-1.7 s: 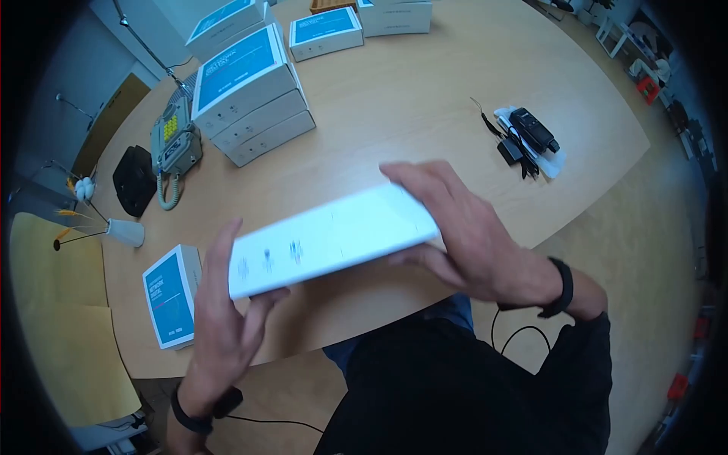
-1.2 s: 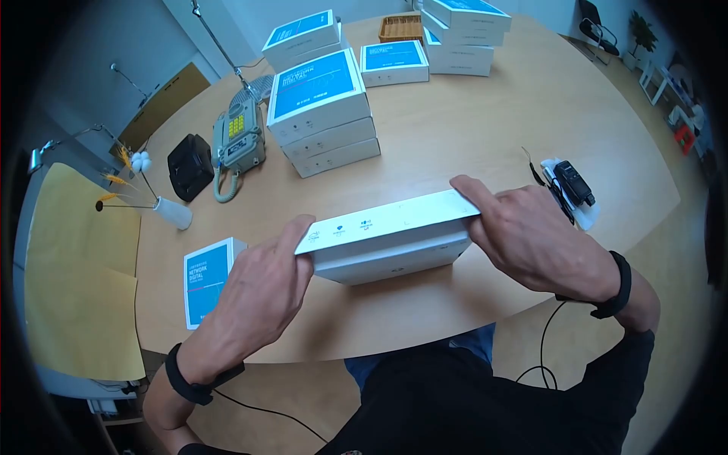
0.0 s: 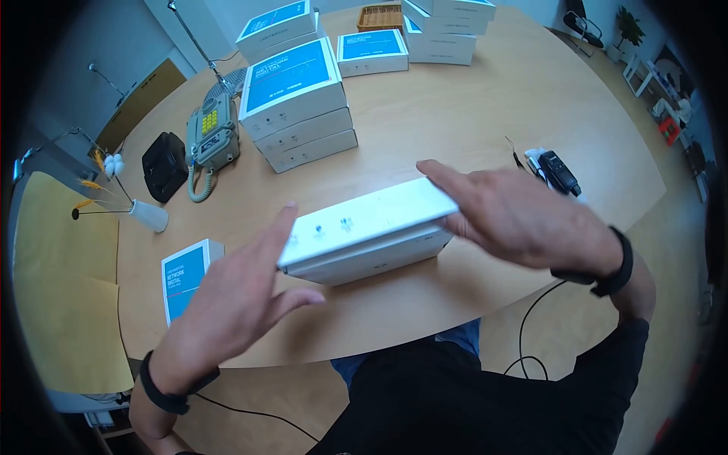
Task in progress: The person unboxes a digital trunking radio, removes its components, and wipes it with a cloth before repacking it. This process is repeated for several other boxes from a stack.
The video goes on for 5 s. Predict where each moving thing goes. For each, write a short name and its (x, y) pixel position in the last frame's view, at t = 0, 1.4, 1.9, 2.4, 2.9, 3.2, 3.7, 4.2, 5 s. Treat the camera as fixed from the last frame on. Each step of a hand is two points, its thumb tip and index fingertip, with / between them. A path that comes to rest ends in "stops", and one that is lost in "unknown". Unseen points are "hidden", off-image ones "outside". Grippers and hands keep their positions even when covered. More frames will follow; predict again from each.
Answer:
white and blue radio box: (366, 237) (280, 37) (280, 64) stops
white and blue radio box: (189, 279) (189, 279) (189, 279) (189, 279) (328, 268) (375, 247) (408, 254) (398, 257) (411, 261)
left hand: (310, 289)/(293, 208) (228, 52)/(232, 50) (227, 82)/(241, 80) (172, 228)/(160, 221) (318, 319)/(273, 269) (364, 329)/(322, 272) (368, 310)/(364, 287) (282, 170)/(246, 118) (367, 262)/(381, 232)
right hand: (446, 220)/(446, 188) (314, 5)/(320, 14) (326, 33)/(323, 45) (384, 119)/(352, 130) (388, 297)/(387, 249) (426, 316)/(445, 262) (478, 295)/(473, 246) (437, 323)/(443, 292) (513, 251)/(525, 222)

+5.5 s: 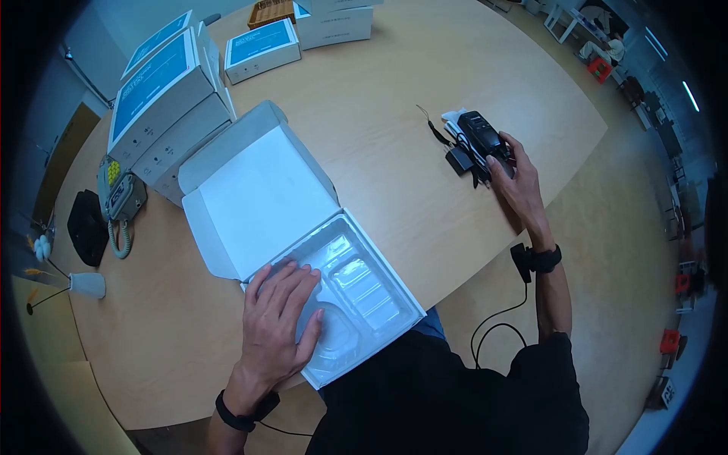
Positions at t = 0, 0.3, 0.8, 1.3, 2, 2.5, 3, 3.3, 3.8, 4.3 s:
black handheld radio: (483, 136) (483, 137) (523, 113) (427, 147) (393, 164) stops
black USB power adapter: (458, 160) (458, 160) (458, 160) (458, 160) (458, 160) (458, 160) (458, 160) (458, 160) (458, 160) (452, 142)
coiled black cable with slim white packet: (472, 157) (472, 157) (472, 157) (472, 157) (472, 157) (468, 143) (492, 117) (444, 118) (490, 123) (494, 143)
black wrist strap: (438, 133) (438, 133) (438, 133) (438, 133) (438, 133) (438, 133) (438, 133) (454, 146) (486, 175) (481, 214)
right hand: (488, 159)/(502, 137) (479, 151)/(497, 130) (533, 117)/(516, 119) (428, 173)/(444, 134) (395, 189)/(412, 151) (458, 153)/(478, 150) (476, 122)/(487, 133) (441, 136)/(462, 137) (469, 127)/(489, 133) (447, 164)/(451, 154)

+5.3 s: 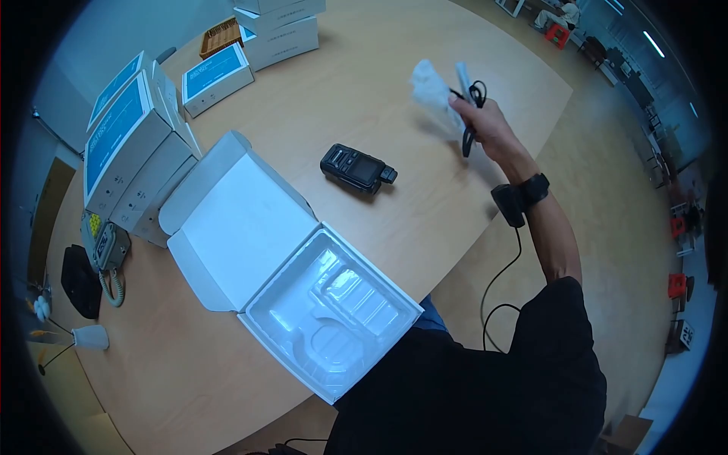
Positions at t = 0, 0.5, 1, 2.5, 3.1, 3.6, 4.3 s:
coiled black cable with slim white packet: hidden hidden hidden (320, 257) (309, 265) (272, 297) (280, 294)
black wrist strap: hidden hidden hidden (283, 279) (314, 273) (272, 312) (299, 251)

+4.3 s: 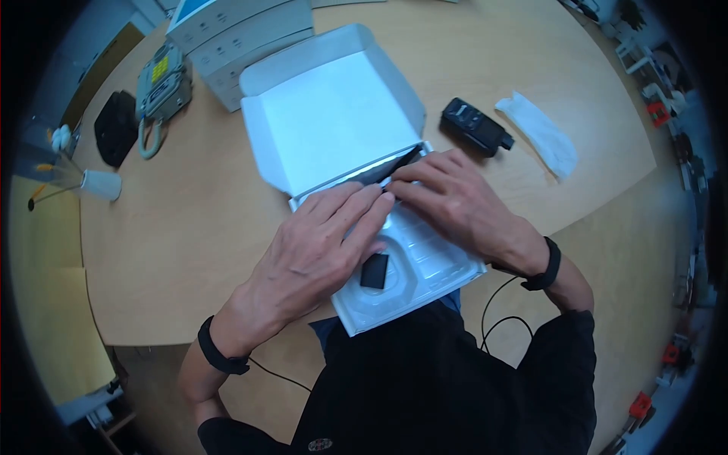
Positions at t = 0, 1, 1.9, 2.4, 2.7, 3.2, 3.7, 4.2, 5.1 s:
white and blue radio box: (387, 233) (387, 233) (377, 205) (381, 211) (385, 216) (363, 204) (365, 203) (369, 204) (375, 222)
black handheld radio: (475, 127) (459, 141) (461, 139) (463, 140) (463, 136) (464, 124) (462, 117) (466, 112) (473, 122)
white soft protective sleeve: (539, 134) (539, 134) (539, 134) (539, 134) (539, 134) (539, 134) (539, 134) (539, 134) (491, 192)
coiled black cable with slim white packet: (387, 185) (404, 174) stops
left hand: (370, 245)/(385, 200) (372, 237)/(393, 192) (278, 130)/(274, 116) (293, 151)/(282, 132) (293, 165)/(295, 153) (264, 160)/(268, 149) (265, 158)/(265, 145) (276, 151)/(258, 137) (460, 167)/(458, 163)
right hand: (414, 205)/(403, 185) (465, 175)/(481, 121) (462, 177)/(480, 117) (460, 179)/(478, 119) (463, 169)/(478, 117) (467, 155)/(487, 107) (470, 145)/(474, 103) (463, 135)/(482, 105) (524, 197)/(529, 192)

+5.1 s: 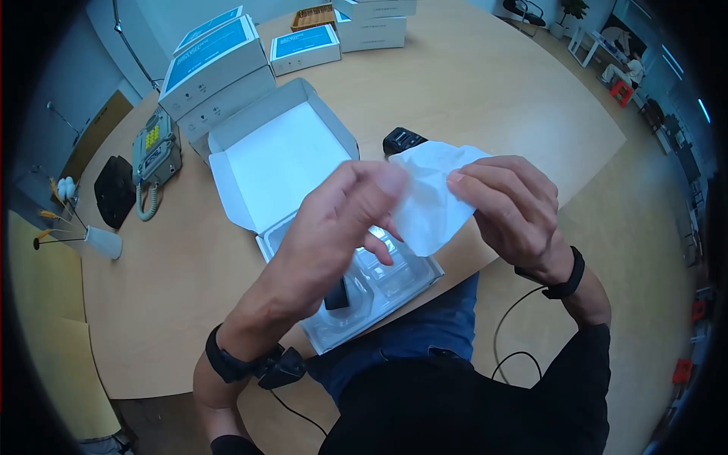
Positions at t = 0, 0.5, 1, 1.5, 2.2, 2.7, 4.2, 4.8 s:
black handheld radio: (405, 141) (405, 141) (405, 141) hidden hidden (410, 149) (420, 195) (418, 178)
white soft protective sleeve: (435, 193) (368, 142) (385, 182) (358, 148) (326, 125) (328, 137) (346, 145) (328, 138)
left hand: (373, 161)/(395, 174) (388, 196)/(388, 185) (303, 158)/(301, 140) (258, 139)/(261, 112) (336, 156)/(335, 158) (308, 144)/(301, 150) (349, 199)/(359, 187) (367, 206)/(370, 197)
right hand: (465, 188)/(460, 177) (436, 152)/(430, 147) (459, 115)/(424, 116) (421, 145)/(382, 149) (372, 139)/(362, 143) (403, 165)/(414, 126) (406, 222)/(408, 159) (401, 196)/(416, 130)

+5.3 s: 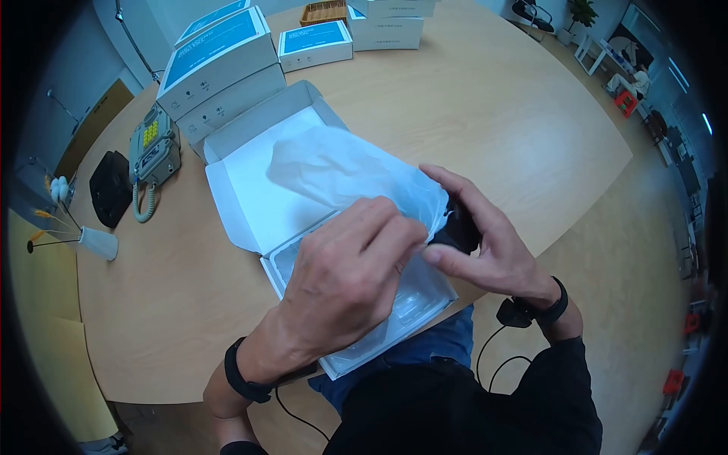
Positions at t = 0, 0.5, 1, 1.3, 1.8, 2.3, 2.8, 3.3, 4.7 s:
black handheld radio: (446, 220) (439, 220) (446, 246) (334, 177) (277, 187) (277, 176) (285, 163) (298, 178) (348, 200)
white soft protective sleeve: (358, 176) (353, 169) (337, 225) (331, 252) (293, 276) (290, 254) (275, 198) (286, 207) (355, 182)
left hand: (403, 248)/(411, 240) (409, 250)/(418, 247) (395, 258)/(426, 200) (389, 230)/(361, 159) (222, 259)/(346, 179) (325, 226)/(316, 158) (340, 202)/(289, 138) (352, 223)/(345, 178) (375, 234)/(328, 166)
right hand: (426, 253)/(429, 170) (423, 258)/(428, 164) (438, 282)/(414, 209) (399, 70)/(357, 101) (333, 208)/(333, 191) (291, 190)/(287, 152) (279, 196)/(289, 165) (240, 158)/(265, 116) (327, 135)/(342, 107)

